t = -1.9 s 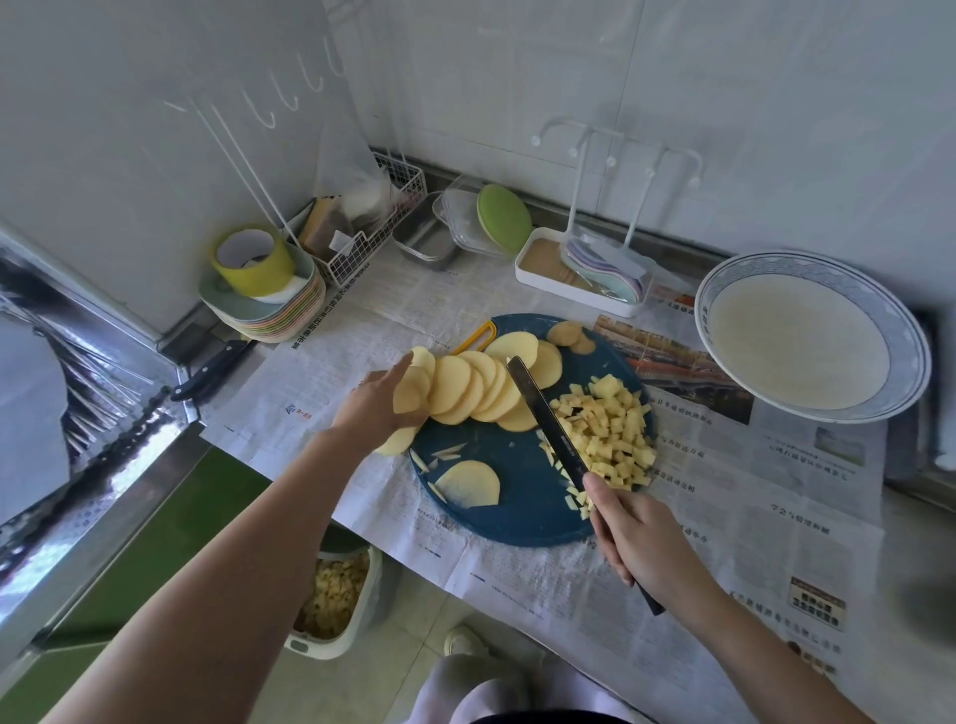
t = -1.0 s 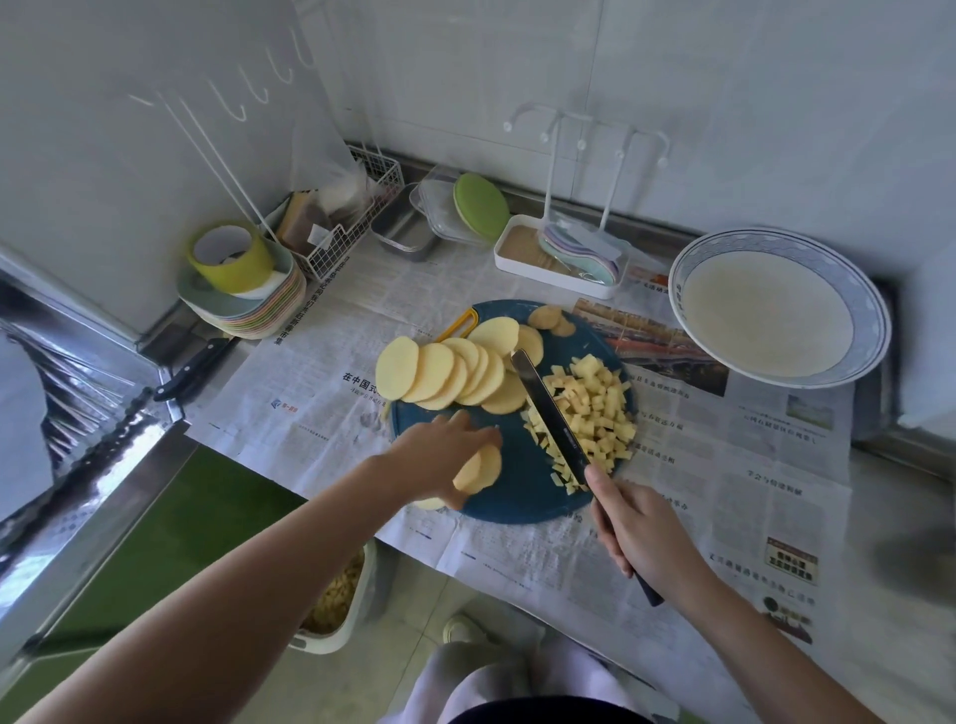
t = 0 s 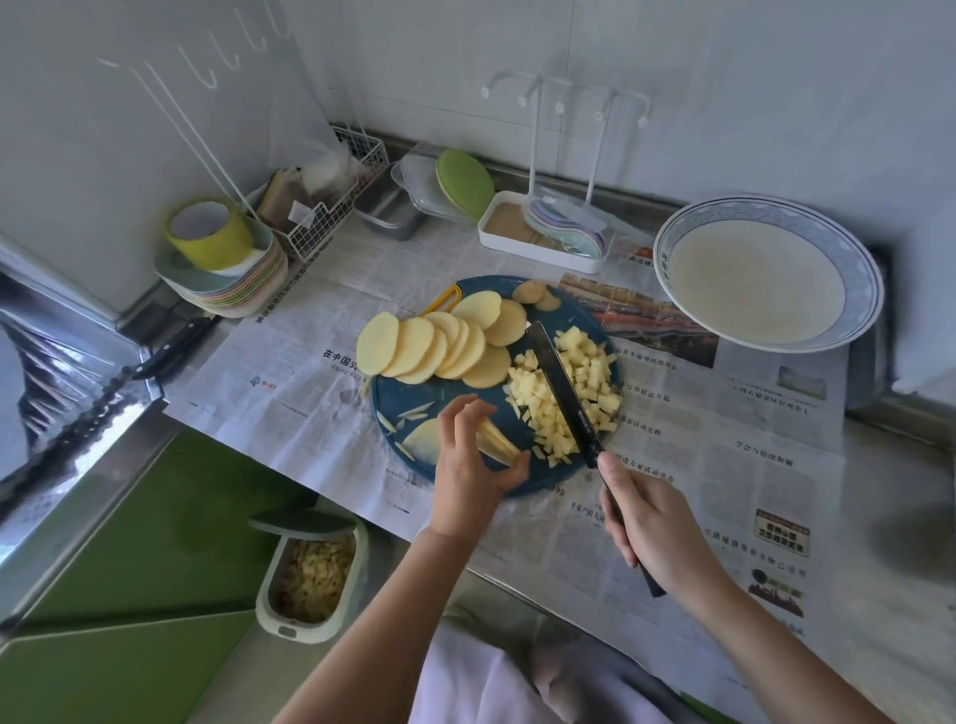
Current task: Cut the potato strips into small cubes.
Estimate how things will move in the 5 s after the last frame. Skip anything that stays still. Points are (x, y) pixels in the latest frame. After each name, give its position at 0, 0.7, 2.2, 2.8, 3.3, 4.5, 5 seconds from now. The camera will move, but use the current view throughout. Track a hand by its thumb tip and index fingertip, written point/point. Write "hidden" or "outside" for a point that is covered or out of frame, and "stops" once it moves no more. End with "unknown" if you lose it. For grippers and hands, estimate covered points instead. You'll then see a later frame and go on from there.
black kitchen knife: (581, 434) (579, 440) (581, 442) (584, 447) (595, 451) (592, 439) (594, 435)
stack of potato slices / strips: (490, 440) (479, 465) (493, 441) (489, 446) (493, 434) (491, 457) (491, 457)
single potato slice with a cut edge: (426, 440) (426, 440) (426, 440) (426, 440) (426, 440) (447, 435) (447, 430)
left hand: (520, 457)/(492, 406) (498, 498)/(457, 454) (511, 472)/(491, 400) (502, 481)/(494, 405) (502, 447)/(496, 410) (443, 451)/(462, 386) (440, 439)/(446, 409)
right hand: (599, 460)/(610, 525) (595, 466)/(609, 526) (600, 468)/(617, 530) (603, 472)/(618, 533) (612, 477)/(624, 540) (609, 465)/(620, 527) (609, 461)/(622, 523)

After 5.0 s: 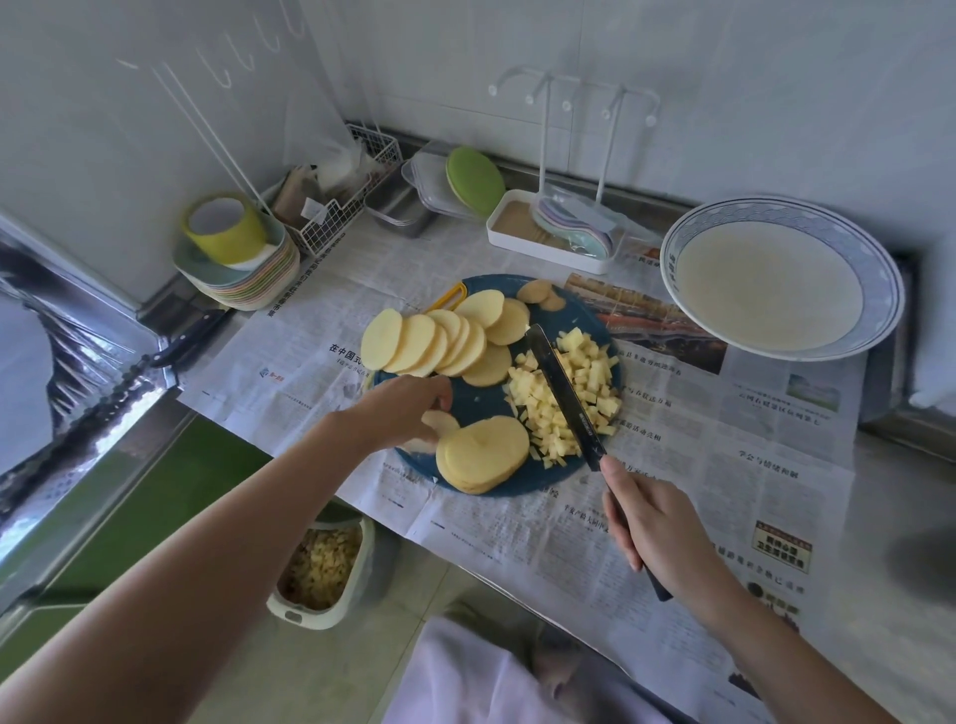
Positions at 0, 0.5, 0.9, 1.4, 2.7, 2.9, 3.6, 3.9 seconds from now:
black kitchen knife: (586, 437) (592, 437) (589, 439) (581, 440) (563, 489) (549, 487) (533, 493) (536, 489)
stack of potato slices / strips: (482, 454) (482, 454) (482, 454) (482, 454) (469, 438) (471, 435) (478, 444) (480, 441)
single potato slice with a cut edge: (438, 427) (476, 451) (466, 411) (469, 422) hidden hidden hidden hidden
left hand: (437, 435)/(444, 406) (461, 468)/(465, 469) (457, 423)/(445, 406) (459, 421)/(448, 406) (498, 492)/(448, 382) (502, 476)/(449, 379) (491, 440)/(456, 400) (490, 438)/(458, 408)
right hand: (598, 464)/(611, 528) (609, 463)/(621, 529) (604, 468)/(617, 533) (597, 468)/(608, 533) (575, 497)/(597, 563) (559, 497)/(584, 557) (538, 510)/(567, 572) (547, 513)/(566, 573)

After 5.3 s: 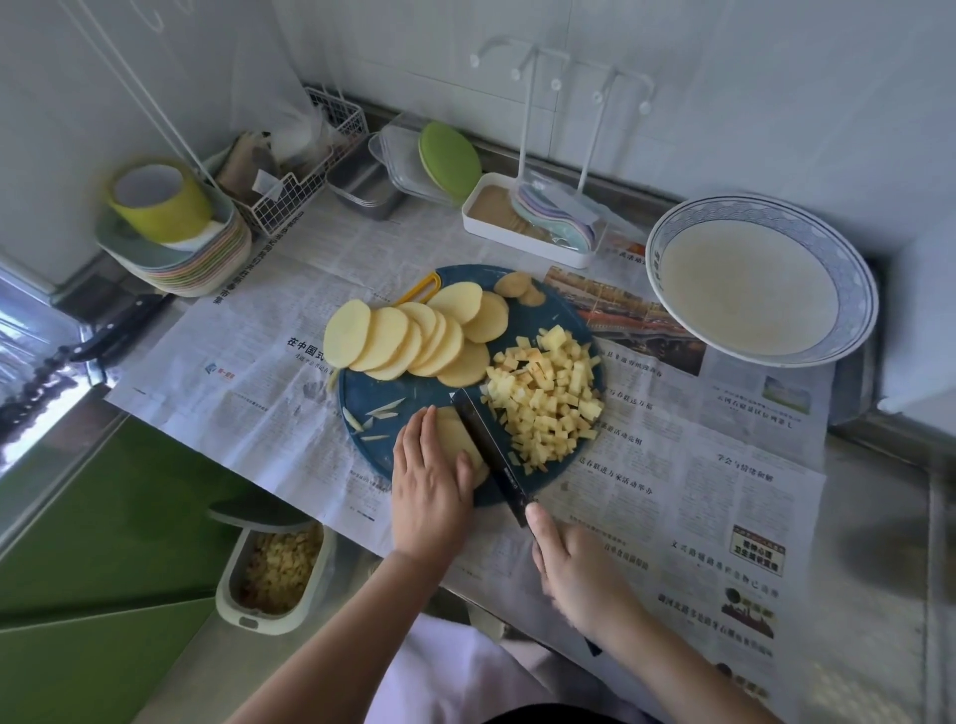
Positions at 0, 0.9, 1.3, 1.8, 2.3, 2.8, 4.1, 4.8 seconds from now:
black kitchen knife: (514, 494) (512, 505) (508, 522) (505, 517) (505, 488) (497, 515) (493, 507) (475, 490)
left hand: (460, 446)/(429, 413) (458, 452)/(424, 419) (456, 450)/(425, 414) (463, 449)/(427, 419) (446, 447)/(426, 414) (449, 446)/(418, 419) (440, 448)/(420, 420) (439, 448)/(420, 424)
right hand: (521, 503)/(548, 571) (522, 518)/(549, 586) (522, 544)/(537, 606) (510, 528)/(529, 588) (519, 493)/(542, 558) (513, 539)/(534, 598) (512, 522)/(539, 588) (481, 500)/(497, 560)

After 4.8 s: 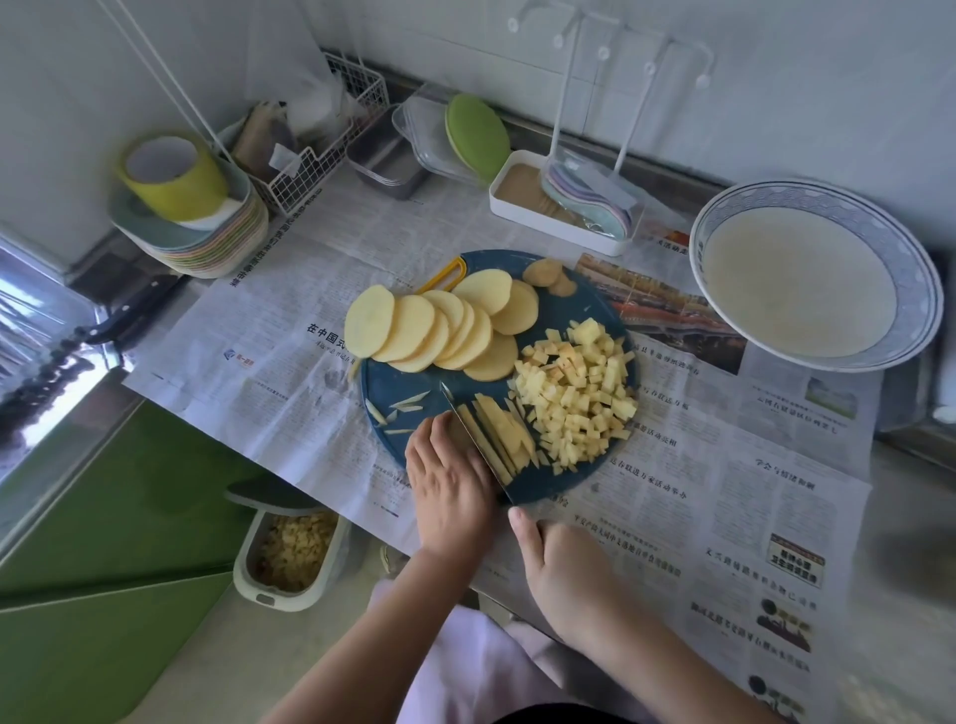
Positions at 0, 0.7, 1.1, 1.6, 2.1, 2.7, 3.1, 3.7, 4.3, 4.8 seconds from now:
black kitchen knife: (505, 491) (512, 509) (512, 505) (498, 489) (512, 502) (507, 510) (504, 506) (497, 496) (491, 518) (491, 514)
left hand: (466, 444)/(445, 418) (458, 439)/(443, 424) (450, 439)/(441, 438) (447, 434)/(446, 446) (448, 432)/(439, 433) (442, 437)/(433, 447) (439, 438)/(433, 449) (436, 435)/(429, 447) (423, 439)/(422, 448) (433, 439)/(427, 451)
right hand: (513, 504)/(525, 563) (530, 522)/(560, 592) (527, 519)/(555, 595) (505, 505)/(527, 572) (528, 515)/(546, 582) (522, 519)/(546, 589) (518, 517)/(553, 584) (514, 501)/(532, 569) (504, 524)/(528, 594) (505, 514)/(535, 588)

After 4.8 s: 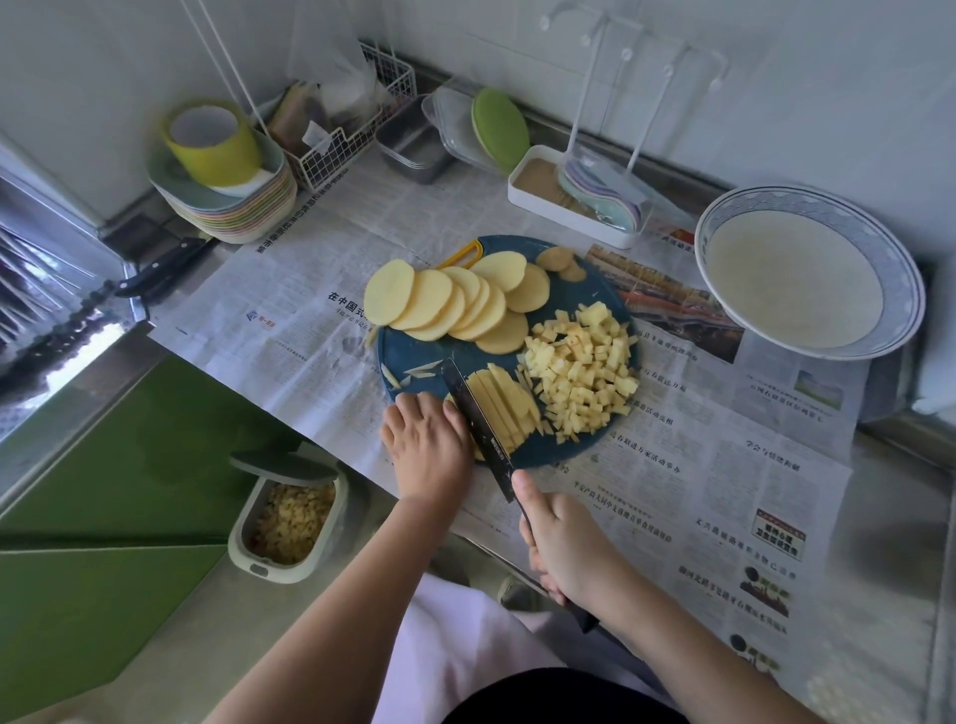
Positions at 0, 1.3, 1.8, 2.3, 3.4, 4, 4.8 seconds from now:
black kitchen knife: (500, 467) (488, 459) (512, 461) (504, 481) (486, 453) (486, 449) (510, 446)
left hand: (446, 402)/(438, 418) (442, 403)/(438, 418) (439, 405)/(434, 416) (457, 423)/(434, 432) (452, 424)/(435, 431) (417, 356)/(415, 361) (396, 385)/(406, 392)
right hand: (514, 468)/(539, 535) (493, 470)/(509, 530) (526, 466)/(547, 527) (516, 485)/(540, 553) (502, 459)/(516, 524) (497, 462)/(510, 527) (524, 460)/(537, 529)

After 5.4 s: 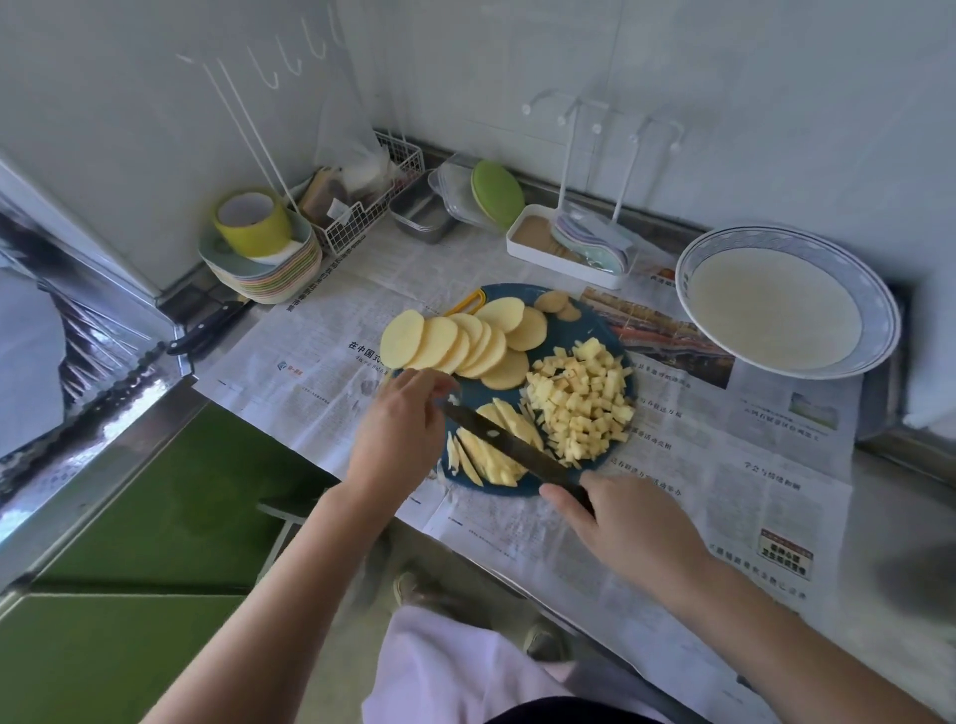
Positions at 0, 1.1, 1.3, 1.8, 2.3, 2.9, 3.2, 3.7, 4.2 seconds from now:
black kitchen knife: (547, 469) (592, 471) (594, 467) (595, 504) (540, 533) (501, 540) (506, 542) (496, 515) (487, 501)
left hand: (426, 394)/(451, 382) (472, 406)/(478, 402) (441, 473)/(489, 419) (468, 475)/(546, 427) (477, 486)/(541, 438) (484, 482)/(531, 426) (487, 481)/(521, 420) (487, 477)/(514, 416) (485, 479)/(498, 409)
right hand: (545, 484)/(585, 509) (607, 503)/(639, 538) (595, 497)/(623, 554) (579, 531)/(586, 616) (522, 562)/(524, 635) (491, 573)/(454, 609) (490, 579)/(455, 625) (486, 529)/(460, 592) (482, 516)/(452, 573)

